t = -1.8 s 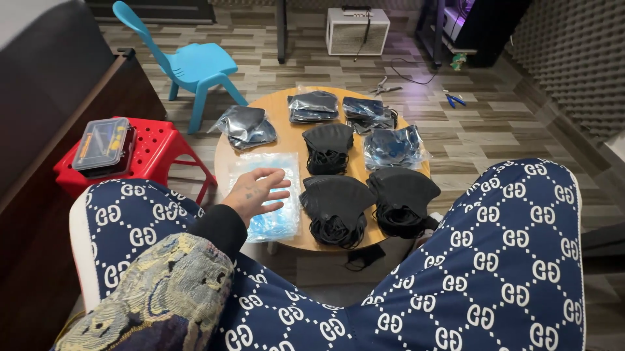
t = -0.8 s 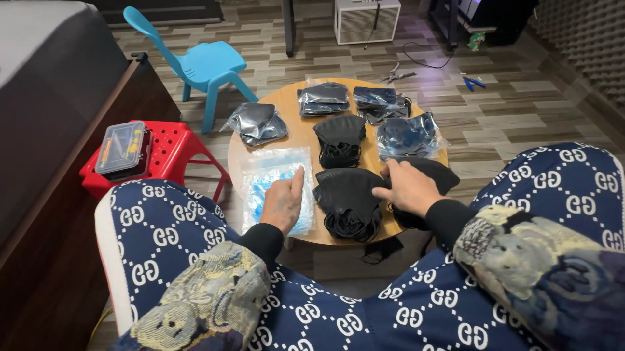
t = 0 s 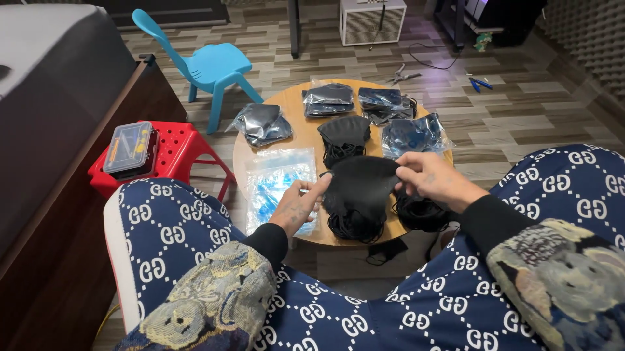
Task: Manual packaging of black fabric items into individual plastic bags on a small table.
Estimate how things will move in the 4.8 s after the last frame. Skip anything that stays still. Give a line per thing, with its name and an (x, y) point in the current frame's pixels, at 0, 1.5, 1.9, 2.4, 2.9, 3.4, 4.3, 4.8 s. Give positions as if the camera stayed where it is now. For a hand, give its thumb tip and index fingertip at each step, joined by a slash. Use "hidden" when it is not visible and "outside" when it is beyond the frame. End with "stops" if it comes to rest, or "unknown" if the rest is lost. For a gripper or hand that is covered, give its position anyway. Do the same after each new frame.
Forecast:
bunch of black fabric masks: (362, 181) (314, 191) (309, 190) (326, 193) (341, 198) (350, 198) (316, 200) (317, 199)
black fabric mask: hidden (361, 186) (370, 185) (345, 196) hidden hidden hidden hidden
left hand: (332, 178)/(317, 195) (309, 182)/(303, 189) (305, 182)/(298, 190) (337, 188)/(338, 196) (334, 176)/(328, 194) (324, 172)/(329, 169) (303, 190)/(302, 201) (306, 190)/(302, 201)
right hand: (397, 173)/(391, 177) (383, 184)/(382, 177) (398, 175)/(394, 172) (368, 189)/(367, 182) (364, 185)/(361, 197) (368, 185)/(362, 194) (367, 196)/(368, 199) (373, 201)/(374, 200)

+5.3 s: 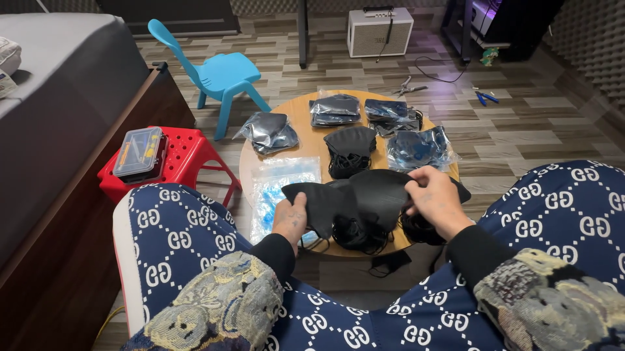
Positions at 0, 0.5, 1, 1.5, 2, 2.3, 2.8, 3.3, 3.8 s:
bunch of black fabric masks: (316, 202) (336, 205) (346, 209) (353, 207) (352, 210) (335, 209) (322, 207) (322, 206) (322, 201)
black fabric mask: (379, 193) (350, 206) hidden hidden hidden hidden hidden hidden hidden
left hand: (303, 193)/(298, 203) (343, 194)/(344, 208) (339, 176)/(337, 195) (325, 174)/(332, 175) (339, 177)/(346, 186) (331, 193)/(326, 205) (316, 192)/(312, 201) (317, 191)/(311, 201) (325, 184)/(321, 198)
right hand: (408, 188)/(405, 180) (370, 206)/(372, 198) (370, 204)/(369, 211) (371, 197)/(365, 207) (366, 197)/(361, 208) (368, 201)/(366, 204) (378, 217)/(375, 210) (387, 197)/(389, 186) (384, 195)/(378, 193)

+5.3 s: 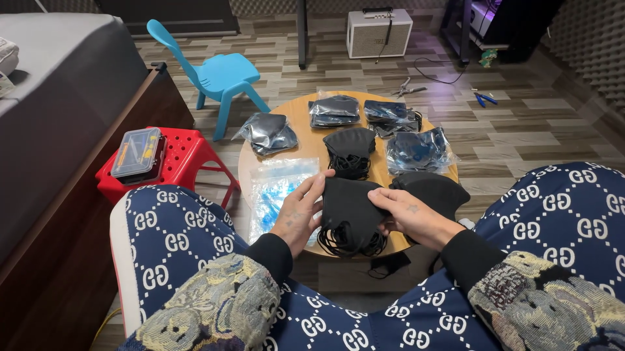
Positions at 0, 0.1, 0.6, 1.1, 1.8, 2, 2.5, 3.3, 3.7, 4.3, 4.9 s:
bunch of black fabric masks: (351, 206) (351, 206) (347, 213) (326, 209) (326, 208) (324, 204) (337, 207) (349, 210) (353, 206) (354, 212) (327, 210)
black fabric mask: hidden hidden hidden (364, 198) (366, 199) (375, 191) (351, 207) hidden hidden hidden hidden
left hand: (323, 177)/(333, 173) (324, 177)/(334, 174) (338, 194)/(338, 203) (320, 193)/(313, 203) (320, 195)/(311, 204) (312, 193)/(306, 202) (338, 185)/(333, 196) (338, 182)/(340, 198) (321, 174)/(335, 174) (350, 187)/(354, 201) (322, 195)/(318, 205)
right hand: (370, 194)/(364, 209) (370, 194)/(364, 209) (363, 197)/(362, 207) (374, 216)/(374, 213) (387, 200)/(390, 191) (402, 189)/(399, 183) (378, 201)/(375, 196) (372, 195)/(371, 204) (373, 194)/(366, 204) (367, 194)/(361, 204) (371, 217)/(370, 213)

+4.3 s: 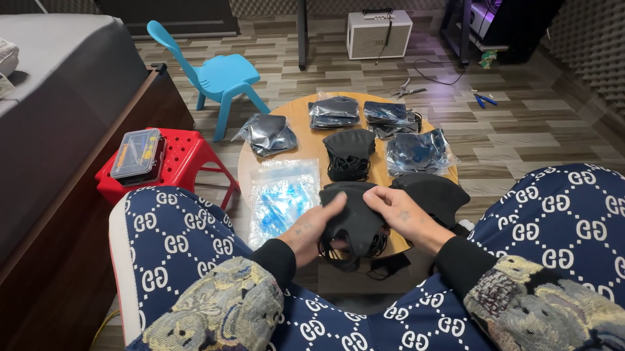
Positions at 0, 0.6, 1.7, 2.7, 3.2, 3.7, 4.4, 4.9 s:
bunch of black fabric masks: (353, 214) (326, 211) (316, 202) (346, 211) (350, 207) (350, 209) (322, 209) (322, 208)
black fabric mask: hidden (363, 199) (377, 190) hidden hidden hidden hidden hidden
left hand: (348, 189)/(353, 202) (321, 196)/(317, 206) (307, 191)/(304, 201) (335, 187)/(342, 206) (321, 176)/(334, 174) (325, 173)/(345, 181) (315, 194)/(306, 201) (315, 195)/(307, 201)
right hand: (366, 195)/(360, 205) (370, 218)/(369, 215) (403, 186)/(402, 183) (369, 201)/(371, 209) (365, 196)/(361, 209) (361, 194)/(359, 208) (371, 217)/(370, 213) (378, 208)/(380, 203)

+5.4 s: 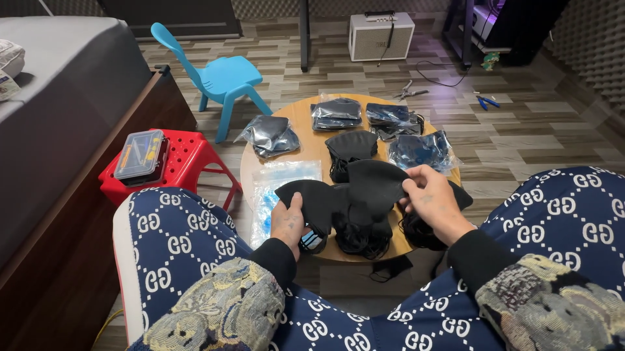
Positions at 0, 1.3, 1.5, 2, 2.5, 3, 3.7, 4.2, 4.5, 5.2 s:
bunch of black fabric masks: (310, 201) (350, 212) (349, 208) (351, 212) (324, 208) (325, 208) (324, 205) (334, 208) (342, 209) (351, 215)
black fabric mask: hidden hidden hidden hidden (363, 201) (363, 201) (375, 191) (349, 208) hidden hidden
left hand: (302, 189)/(296, 196) (336, 181)/(343, 193) (315, 174)/(330, 172) (338, 182)/(349, 194) (316, 193)/(316, 204) (319, 193)/(318, 202) (315, 191)/(312, 200) (331, 183)/(331, 197) (341, 186)/(338, 197) (341, 186)/(346, 205)
right hand: (404, 184)/(400, 178) (365, 197)/(361, 209) (370, 196)/(363, 209) (366, 194)/(359, 207) (371, 211)/(375, 204) (375, 216)/(386, 200) (402, 184)/(398, 176) (376, 200)/(374, 197) (371, 204)/(374, 197) (361, 199)/(361, 210)

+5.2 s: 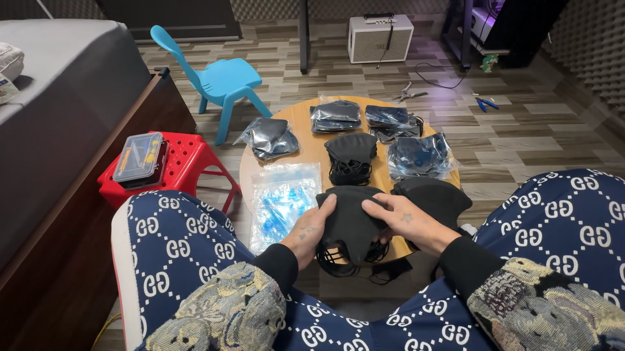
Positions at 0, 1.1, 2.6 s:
bunch of black fabric masks: (351, 216) (338, 211) (315, 201)
left hand: (341, 188)/(346, 207) (329, 196)/(327, 206) (309, 189)/(304, 199)
right hand: (360, 200)/(360, 212) (359, 200)/(361, 210) (396, 197)/(393, 192)

